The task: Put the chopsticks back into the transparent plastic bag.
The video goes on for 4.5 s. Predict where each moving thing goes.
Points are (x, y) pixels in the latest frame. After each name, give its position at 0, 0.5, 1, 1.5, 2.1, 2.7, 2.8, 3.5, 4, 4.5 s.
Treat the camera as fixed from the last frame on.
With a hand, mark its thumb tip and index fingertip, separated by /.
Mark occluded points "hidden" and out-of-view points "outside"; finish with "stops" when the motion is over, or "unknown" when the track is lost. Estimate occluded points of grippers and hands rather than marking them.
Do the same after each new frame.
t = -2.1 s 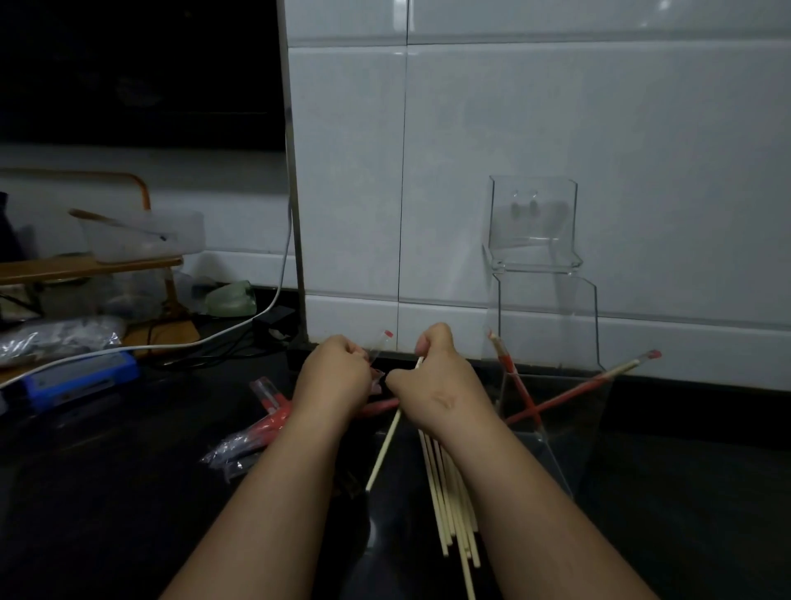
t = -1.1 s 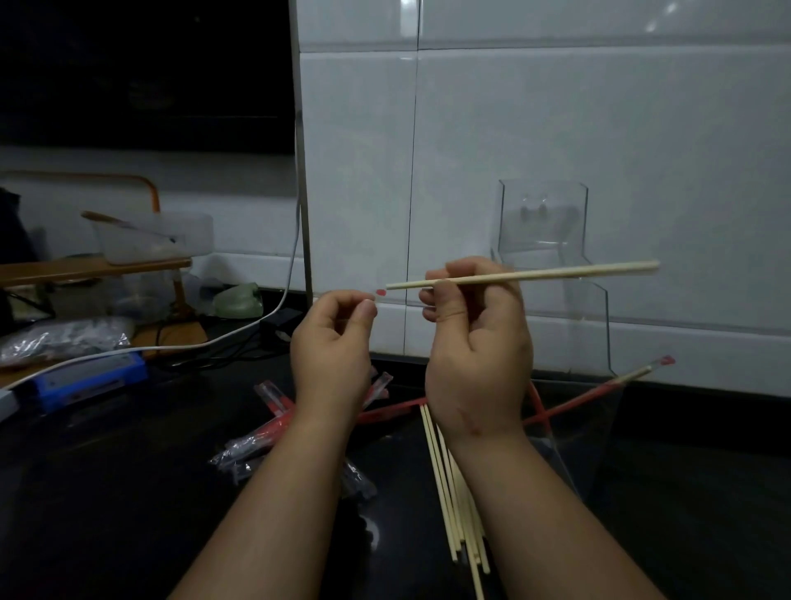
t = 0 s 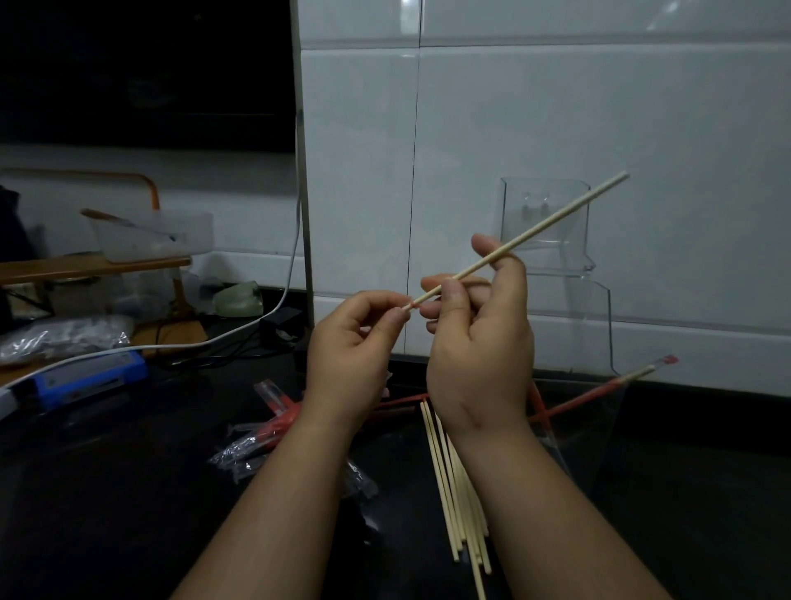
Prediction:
wooden chopstick: (513, 244) (477, 280) (403, 306) (402, 306) (414, 310) (415, 300) (431, 291) (544, 227) (636, 213) (624, 221)
red and clear plastic sleeve: (398, 310) (378, 328) (369, 325) (368, 324) (408, 314) (415, 300) (431, 291) (544, 229) (636, 215) (623, 223)
left hand: (398, 307)/(411, 300) (403, 314)/(421, 309) (393, 305)/(409, 305) (389, 305)/(405, 301) (404, 312)/(404, 281) (402, 306)/(416, 300) (397, 304)/(413, 301) (390, 303)/(402, 276) (383, 341)/(399, 340) (382, 351)/(396, 351)
right hand: (453, 278)/(466, 232) (515, 250)/(590, 196) (439, 303)/(414, 283) (431, 298)/(411, 284) (440, 277)/(425, 297) (459, 258)/(449, 277) (484, 250)/(471, 262) (515, 229)/(511, 227) (610, 220)/(611, 209) (606, 226)/(596, 213)

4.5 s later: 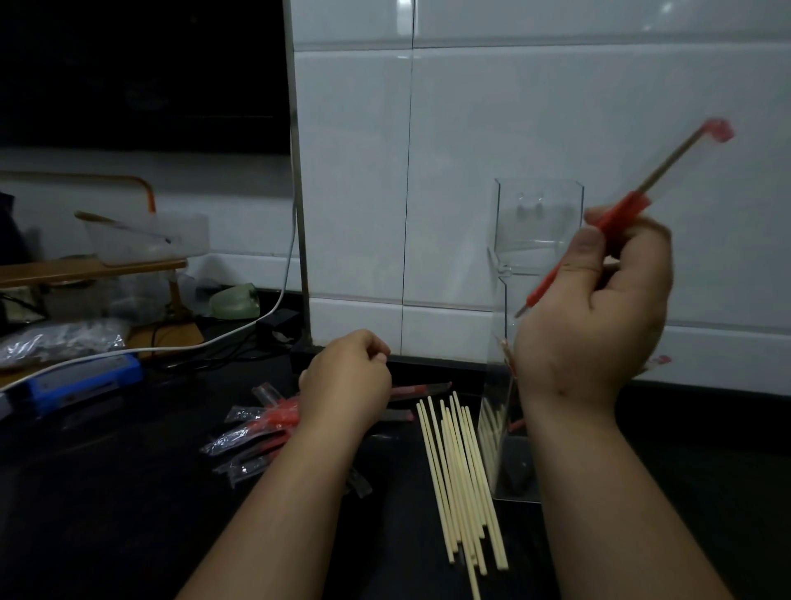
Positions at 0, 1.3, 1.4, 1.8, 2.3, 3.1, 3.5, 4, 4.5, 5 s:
wooden chopstick: (615, 220) hidden hidden (514, 349) stops
red and clear plastic sleeve: (615, 223) hidden hidden (514, 349) stops
wooden chopstick: hidden hidden hidden hidden (428, 498) (427, 478) (402, 406) (452, 292) (496, 277) (479, 282)
red and clear plastic sleeve: hidden hidden hidden hidden (369, 381) (383, 338) (349, 322) (365, 318) (397, 327) (386, 303)
left hand: (377, 352)/(391, 352) (373, 361)/(386, 358) (367, 373)/(384, 363) (363, 398)/(367, 385) (357, 394)/(360, 385) (375, 337)/(383, 327) (349, 327)/(357, 324) (353, 328)/(365, 305) (372, 325)/(383, 306) (375, 315)/(382, 311)
right hand: (597, 225)/(588, 213) (510, 262)/(507, 259) (505, 251)/(501, 253) (406, 401)/(395, 386) (419, 437)/(425, 420) (408, 434)/(420, 394) (386, 378)/(392, 386) (431, 292)/(420, 295) (470, 276)/(462, 269) (451, 280)/(438, 272)

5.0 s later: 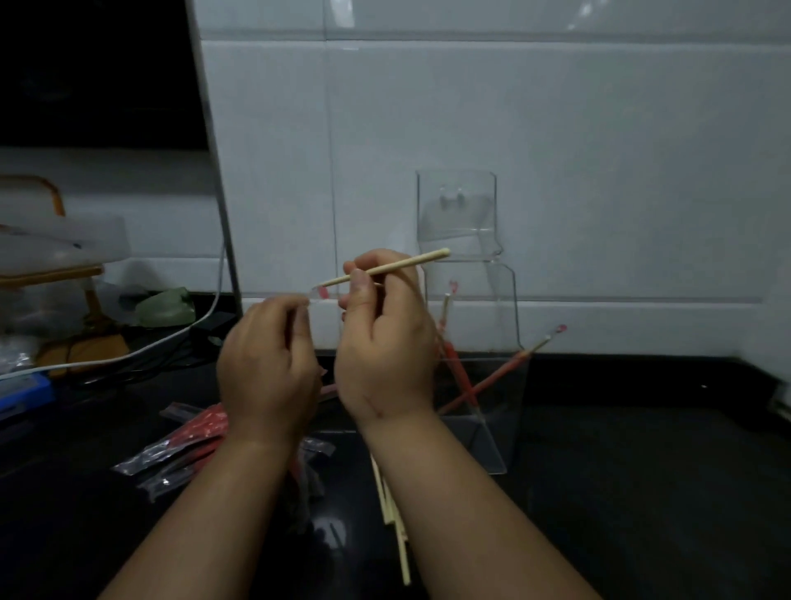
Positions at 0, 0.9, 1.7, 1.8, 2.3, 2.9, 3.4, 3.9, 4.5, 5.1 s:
wooden chopstick: (383, 268) (447, 238) (448, 235) (448, 234) (405, 241) (350, 278) (333, 289) (324, 298) stops
red and clear plastic sleeve: (309, 297) (327, 303) (323, 306) (323, 306) (326, 309) (320, 311) (308, 313) stops
left hand: (298, 309)/(306, 305) (321, 308)/(329, 294) (319, 307)/(327, 299) (319, 308)/(327, 300) (323, 309)/(332, 305) (324, 309)/(325, 298) (316, 303)/(312, 295) (307, 312)/(315, 300) (314, 308)/(315, 296) (319, 307)/(319, 297)
right hand: (362, 269)/(348, 262) (420, 240)/(415, 235) (426, 235)/(421, 230) (426, 235)/(421, 230) (379, 247)/(379, 235) (381, 249)/(401, 210) (375, 256)/(372, 247) (366, 281)/(343, 269) (370, 282)/(339, 275) (350, 270)/(342, 270)

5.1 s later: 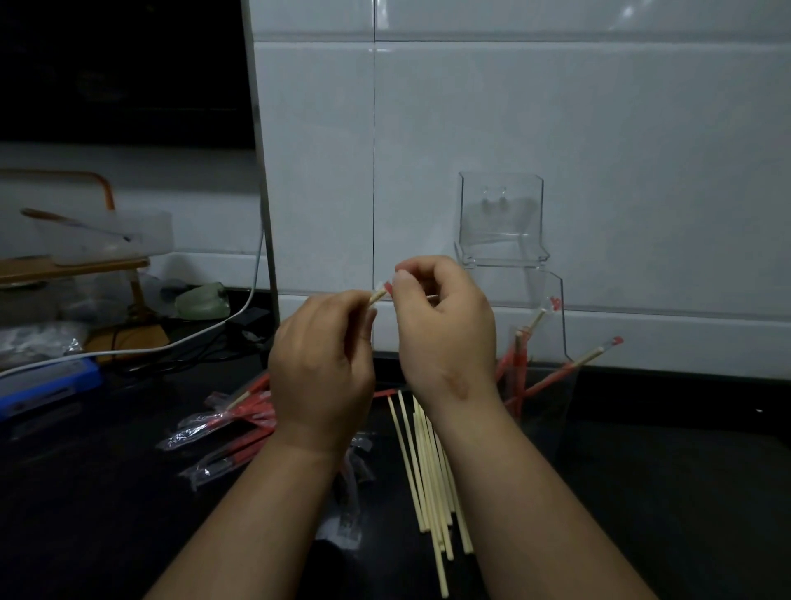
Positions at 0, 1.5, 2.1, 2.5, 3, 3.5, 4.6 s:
wooden chopstick: (372, 299) (575, 215) (557, 283) (547, 322) (536, 366) stops
red and clear plastic sleeve: (352, 314) (581, 215) (561, 283) (549, 322) (536, 366) stops
left hand: (363, 307)/(363, 297) (357, 307)/(352, 276) (328, 318)/(339, 296) (335, 333)/(352, 323) (321, 405)/(348, 398) (349, 465)/(376, 447) (363, 362)/(369, 361)
right hand: (398, 271)/(390, 271) (572, 206)/(576, 194) (529, 224)/(550, 186) (457, 254)/(444, 250) (388, 409)/(382, 402) (388, 432)/(398, 410) (390, 426)/(397, 407)

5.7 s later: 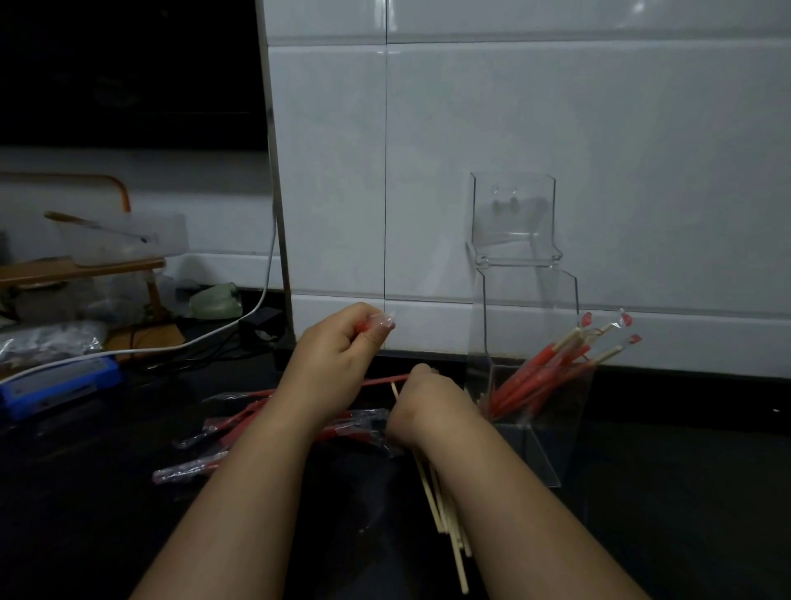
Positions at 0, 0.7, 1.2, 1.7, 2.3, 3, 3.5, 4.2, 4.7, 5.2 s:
wooden chopstick: (418, 460) (390, 406) (400, 311) (438, 315) (465, 316) (408, 335) (381, 357) (404, 336) (467, 280) (485, 269)
red and clear plastic sleeve: (365, 325) (351, 319) (335, 314) (354, 314) (376, 310) (333, 328) (337, 341) (373, 376) (370, 359) (383, 352)
left hand: (385, 314)/(388, 330) (358, 308)/(373, 328) (349, 301)/(369, 324) (362, 302)/(365, 326) (372, 305)/(375, 333) (343, 318)/(342, 319) (352, 338)/(334, 327) (372, 307)/(378, 300) (346, 297)/(347, 284) (356, 302)/(358, 292)
right hand: (398, 428)/(429, 369) (383, 368)/(392, 375) (402, 316)/(384, 300) (396, 276)/(404, 284) (423, 276)/(438, 281) (398, 336)/(391, 321) (342, 363)/(352, 342) (374, 336)/(391, 315) (434, 255)/(405, 255) (454, 254)/(438, 274)

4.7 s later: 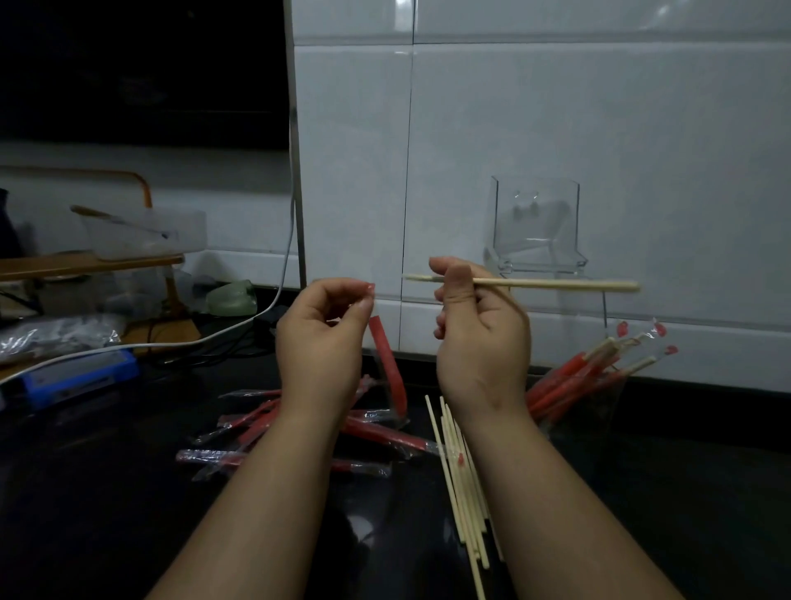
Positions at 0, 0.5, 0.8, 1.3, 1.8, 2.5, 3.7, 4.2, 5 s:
wooden chopstick: (519, 283) (531, 273) (522, 270) (518, 266) (486, 272) (491, 277) (386, 303) (372, 309) (354, 308)
red and clear plastic sleeve: (388, 361) (402, 355) (408, 355) (418, 359) (385, 312) (391, 319) (355, 312) (351, 313) (342, 309)
left hand: (365, 298)/(367, 285) (375, 303)/(379, 294) (383, 307)/(386, 301) (401, 313)/(401, 303) (386, 310)/(394, 294) (411, 306)/(406, 304) (390, 305)/(393, 301) (392, 303)/(396, 301) (395, 309)/(397, 302)
right hand: (460, 258)/(429, 257) (480, 257)/(463, 277) (465, 257)/(453, 281) (462, 260)/(450, 280) (488, 259)/(568, 213) (530, 255)/(578, 214) (441, 300)/(426, 285) (437, 307)/(406, 298) (416, 297)/(412, 314)

